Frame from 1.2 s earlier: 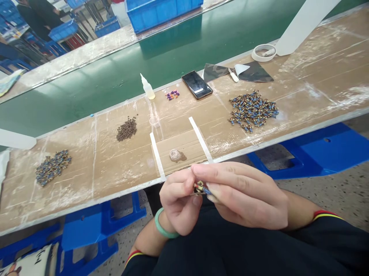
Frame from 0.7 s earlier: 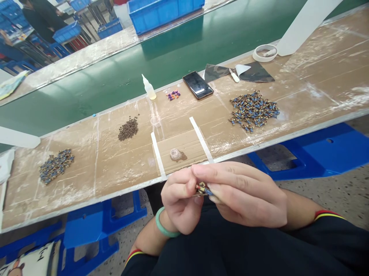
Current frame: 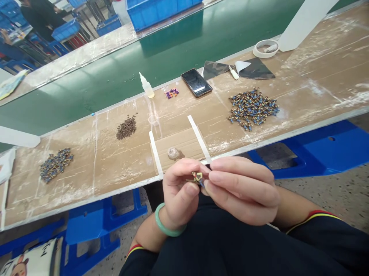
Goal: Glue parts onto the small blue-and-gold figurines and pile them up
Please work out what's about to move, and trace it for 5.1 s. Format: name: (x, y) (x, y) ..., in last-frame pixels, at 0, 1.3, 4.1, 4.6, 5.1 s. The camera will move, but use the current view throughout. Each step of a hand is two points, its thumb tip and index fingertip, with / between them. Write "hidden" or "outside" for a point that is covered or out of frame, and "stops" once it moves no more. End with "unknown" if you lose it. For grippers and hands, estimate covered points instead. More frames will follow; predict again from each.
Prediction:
small blue-and-gold figurine: (199, 178) (195, 163) hidden hidden hidden
pile of blue-and-gold figurines: (56, 165) (56, 165) (66, 165) (79, 155) (107, 166)
left hand: (196, 188)/(200, 171) (194, 168)/(186, 161) (54, 157)/(49, 156) (84, 148)/(82, 145) (114, 161)/(115, 155)
right hand: (209, 176)/(204, 196) (198, 165)/(208, 182) unknown

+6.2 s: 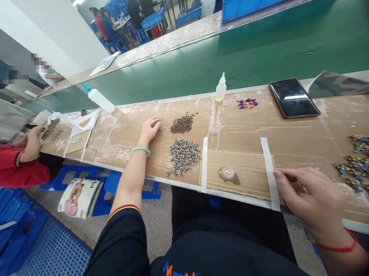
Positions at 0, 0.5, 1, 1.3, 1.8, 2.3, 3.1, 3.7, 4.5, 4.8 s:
small blue-and-gold figurine: (160, 130) (166, 166) (167, 171) (189, 179) (229, 187) (245, 197) (232, 186) (276, 175) (276, 175) (279, 173)
left hand: (158, 122)/(160, 120) (164, 164)/(165, 162) (165, 175)/(166, 171) (190, 185)/(185, 179) (225, 197)/(229, 196) (246, 213)/(251, 214) (244, 190)/(234, 192) (181, 135)/(181, 136) (181, 133)/(181, 137) (196, 132)/(189, 134)
right hand: (274, 171)/(276, 176) (280, 173)/(279, 178) (287, 174)/(286, 179) (245, 199)/(243, 198) (240, 198)/(231, 197) (255, 213)/(246, 208) (249, 192)/(246, 193) (276, 171)/(274, 171) (278, 169)/(274, 172) (280, 170)/(276, 171)

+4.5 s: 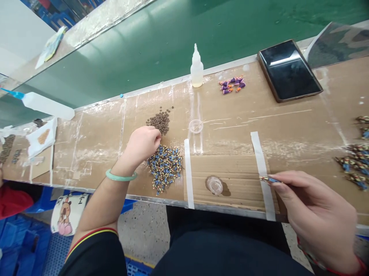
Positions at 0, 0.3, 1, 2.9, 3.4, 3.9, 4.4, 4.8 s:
small blue-and-gold figurine: (269, 180) (273, 180) hidden (248, 227) (232, 239) (235, 205) (228, 192) (224, 192)
tiny brown plastic part: hidden (163, 147) outside hidden hidden (188, 209) (202, 230) (200, 231)
left hand: (157, 138)/(158, 143) (167, 148)/(160, 150) outside outside/(200, 248) (161, 255)/(170, 221) (189, 216)/(191, 213) (211, 244)/(200, 229) (207, 246)/(198, 231)

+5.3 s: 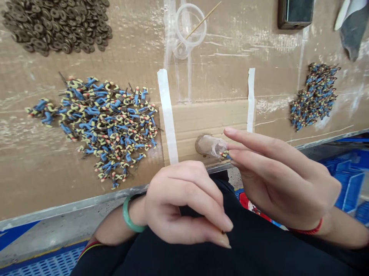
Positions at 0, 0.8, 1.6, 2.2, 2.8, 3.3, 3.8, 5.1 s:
small blue-and-gold figurine: (225, 156) (223, 155) (222, 154) (232, 158) (245, 162) hidden hidden (282, 205)
tiny brown plastic part: (223, 232) (223, 231) (223, 230) (220, 228) (222, 226) hidden hidden (224, 218)
left hand: (253, 264)/(218, 232) (253, 267)/(218, 231) (252, 270)/(217, 229) (254, 272)/(216, 228) (246, 254)/(219, 226) unknown
right hand: (236, 157)/(217, 164) (231, 154)/(222, 163) (231, 153)/(220, 163) (242, 157)/(229, 165) (250, 157)/(248, 169) unknown

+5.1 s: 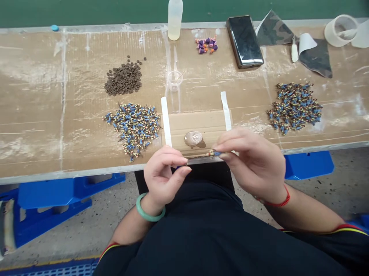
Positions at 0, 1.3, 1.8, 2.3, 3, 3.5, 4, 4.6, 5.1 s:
small blue-and-gold figurine: (214, 153) (247, 206) (250, 216) (254, 223) (277, 223) (298, 189) (287, 187) (288, 202) (309, 190)
tiny brown plastic part: (186, 165) (230, 197) (237, 209) (246, 218) (255, 213) (286, 186) (278, 184) (277, 201) (299, 189)
left hand: (190, 168)/(187, 165) (239, 213)/(232, 206) (248, 222)/(239, 211) (247, 223)/(246, 224) (248, 221)/(273, 229) (262, 212)/(280, 182) (254, 210)/(282, 198) (249, 214)/(287, 220) (269, 228)/(287, 190)
right hand: (214, 153)/(211, 158) (247, 208)/(268, 219) (248, 219)/(258, 225) (243, 236)/(245, 238) unknown

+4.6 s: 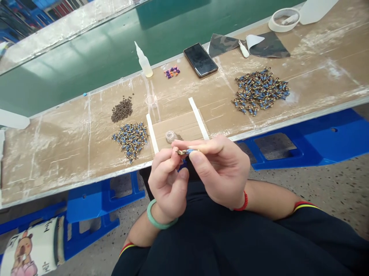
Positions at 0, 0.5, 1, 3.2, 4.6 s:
small blue-and-gold figurine: (185, 152) (183, 140) (184, 138) (197, 142) (240, 112)
tiny brown plastic part: (178, 152) (177, 140) (178, 137) hidden hidden
left hand: (184, 171)/(178, 159) (183, 171)/(175, 143) (185, 165)/(173, 141) (183, 148)/(175, 138) (126, 148)/(121, 147)
right hand: (187, 154)/(184, 156) (190, 135)/(190, 146) (186, 135)/(189, 146) (216, 152)/(210, 146) (241, 114)/(238, 110)

